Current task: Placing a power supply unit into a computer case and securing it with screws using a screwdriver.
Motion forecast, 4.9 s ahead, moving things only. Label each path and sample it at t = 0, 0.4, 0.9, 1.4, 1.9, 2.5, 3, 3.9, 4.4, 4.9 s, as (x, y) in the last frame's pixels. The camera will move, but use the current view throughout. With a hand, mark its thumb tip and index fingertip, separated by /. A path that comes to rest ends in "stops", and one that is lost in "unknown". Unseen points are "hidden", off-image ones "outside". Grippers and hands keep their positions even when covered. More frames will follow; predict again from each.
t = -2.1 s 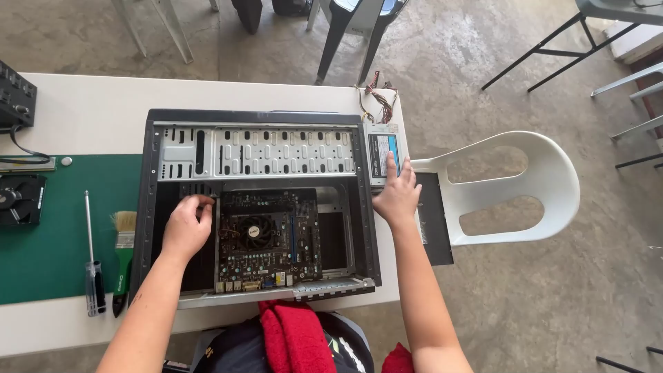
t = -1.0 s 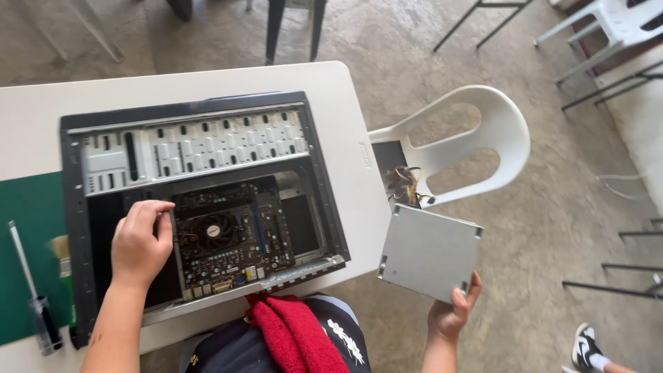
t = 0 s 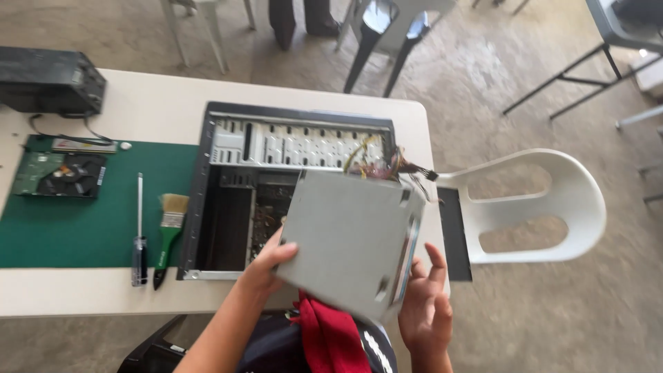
grey power supply unit with blue label and cables: (350, 240) (320, 282) (270, 248) (255, 215) (239, 222) (231, 226) (233, 225) (231, 219) (228, 226) (224, 233)
left hand: (294, 248)/(312, 217) (264, 273)/(296, 254) (232, 244)/(228, 201) (245, 253)/(227, 202) (261, 249)/(221, 207) (253, 253)/(209, 225) (253, 250)/(215, 218) (252, 243)/(220, 211) (249, 245)/(224, 215) (176, 277)/(162, 275)
right hand: (439, 293)/(416, 246) (362, 226)/(327, 222) (299, 226)/(290, 194) (285, 188)/(281, 173) (256, 202)/(259, 186) (306, 151)/(301, 137) (331, 154)/(326, 145) (266, 215)/(264, 204) (246, 200)/(240, 196) (234, 208)/(237, 199)

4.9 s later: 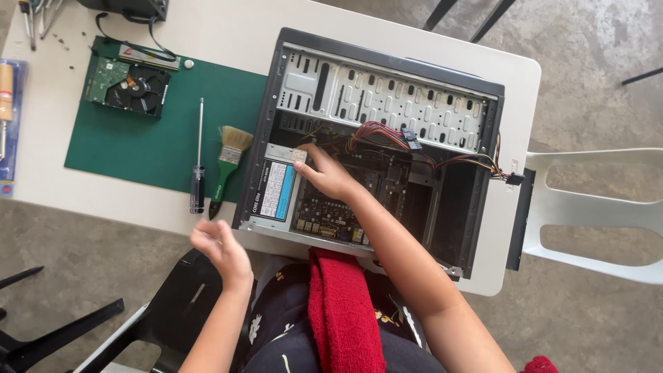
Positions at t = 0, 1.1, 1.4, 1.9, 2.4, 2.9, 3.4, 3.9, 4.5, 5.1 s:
left hand: (227, 222)/(215, 218) (237, 229)/(261, 218) (221, 233)/(222, 226) (108, 174)/(100, 162) (37, 54)/(41, 42) (39, 43)/(43, 44) (90, 76)/(94, 77) (24, 63)/(29, 63) (191, 122)/(197, 128) (173, 149)/(177, 146)
right hand: (292, 162)/(295, 149) (291, 167)/(293, 154) (297, 174)/(303, 147) (274, 213)/(296, 186) (292, 211)/(303, 194) (288, 210)/(300, 202) (288, 191)/(298, 184) (299, 198)/(307, 190) (315, 165)/(317, 148) (178, 192)/(200, 182)

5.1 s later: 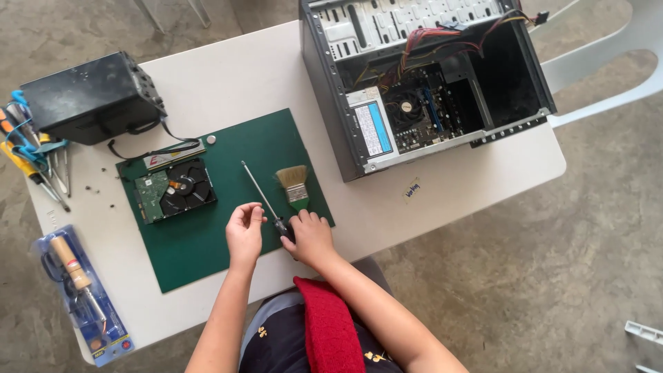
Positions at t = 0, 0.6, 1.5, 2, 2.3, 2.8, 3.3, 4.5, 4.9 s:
grey power supply unit with blue label and cables: (371, 124) (371, 124) (371, 124) (371, 124) (371, 124) (360, 128) (366, 142) (354, 141) (355, 141)
long screwdriver with dark clear handle: (271, 210) (271, 209) (358, 245) (375, 242) (396, 235) (405, 219) (405, 222) (406, 224) (401, 227)
small metal screw: hidden hidden (304, 214) (331, 218) (357, 199) (384, 181) (384, 186) stops
left hand: (259, 206)/(260, 203) (242, 215)/(245, 214) (293, 211)/(298, 213) (330, 213)/(325, 216) (364, 191)/(352, 180) (371, 95)/(351, 92) (398, 105)/(358, 116) (374, 114)/(365, 117) (374, 112)/(368, 116)
right hand: (282, 240)/(292, 223) (277, 240)/(289, 213) (391, 275)/(371, 252) (411, 266)/(393, 250) (422, 265)/(416, 245) (420, 248)/(416, 229) (419, 248)/(414, 230) (423, 250)/(417, 232) (412, 251)/(419, 237)

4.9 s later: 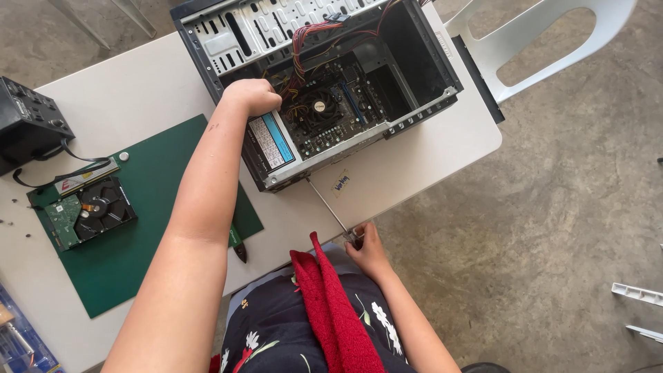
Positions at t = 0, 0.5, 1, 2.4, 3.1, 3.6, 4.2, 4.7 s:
long screwdriver with dark clear handle: (337, 219) (336, 224) (342, 224) (340, 223) (350, 244) (326, 253) (294, 277) (333, 243)
small metal screw: (309, 181) (308, 186) (311, 184) (308, 182) (292, 210) (267, 199) (238, 224) (312, 192)
left hand: (276, 106)/(276, 111) (275, 107)/(273, 110) (275, 105)/(273, 108) (281, 99)/(276, 102) (286, 202)/(296, 204) (258, 196)/(277, 193) (232, 223)/(249, 215) (266, 111)/(253, 97)
right hand: (346, 243)/(353, 228) (344, 250)/(357, 241) (358, 252)/(362, 240) (355, 251)/(359, 238) (375, 271)/(377, 256) (346, 293)/(353, 275) (307, 317)/(317, 301) (341, 281)/(347, 261)

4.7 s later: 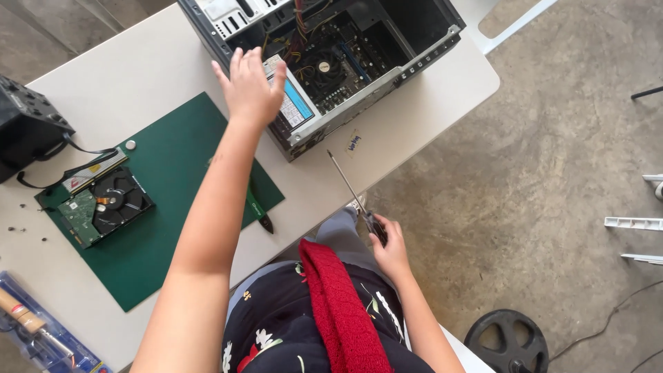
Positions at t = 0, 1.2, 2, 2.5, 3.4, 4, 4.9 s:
long screwdriver with dark clear handle: (357, 200) (354, 186) stops
small metal screw: (329, 152) (322, 143) stops
left hand: (283, 64)/(263, 56) (266, 57)/(267, 79) stops
right hand: (372, 234)/(374, 215) (370, 213)/(369, 197) (373, 204)/(379, 212) (374, 210)/(368, 214) (371, 220)/(382, 214) (379, 216)/(379, 217) (384, 209)/(379, 215)

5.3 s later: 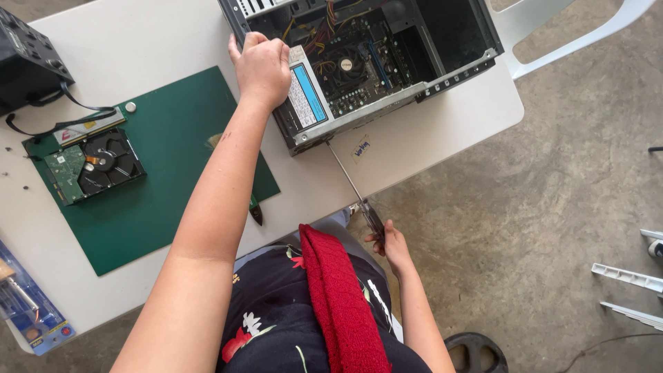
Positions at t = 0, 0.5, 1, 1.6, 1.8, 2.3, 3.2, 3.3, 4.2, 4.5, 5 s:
long screwdriver with dark clear handle: (358, 195) (357, 192) (356, 192) (355, 189) (353, 191) (368, 209) (324, 234) (321, 235) (315, 222) (307, 216) (321, 225)
small metal screw: hidden hidden hidden hidden hidden hidden hidden hidden hidden (215, 191) (249, 192)
left hand: (286, 46)/(284, 64) (286, 45)/(284, 63) (286, 46)/(284, 63) (286, 46)/(285, 60) (285, 44)/(284, 61) (244, 77)/(239, 53) (7, 179)/(8, 174) (6, 177)/(10, 174) (105, 164)/(108, 165) (212, 196)/(214, 191) (244, 194)/(248, 190)
right hand: (388, 220)/(372, 227) (382, 221)/(373, 229) (363, 222)/(370, 227) (366, 217)/(374, 220) (367, 217)/(372, 222) (371, 241)/(378, 227) (333, 265)/(343, 250) (332, 264)/(341, 251) (331, 249)/(336, 235) (327, 243)/(332, 227) (339, 247)/(346, 234)

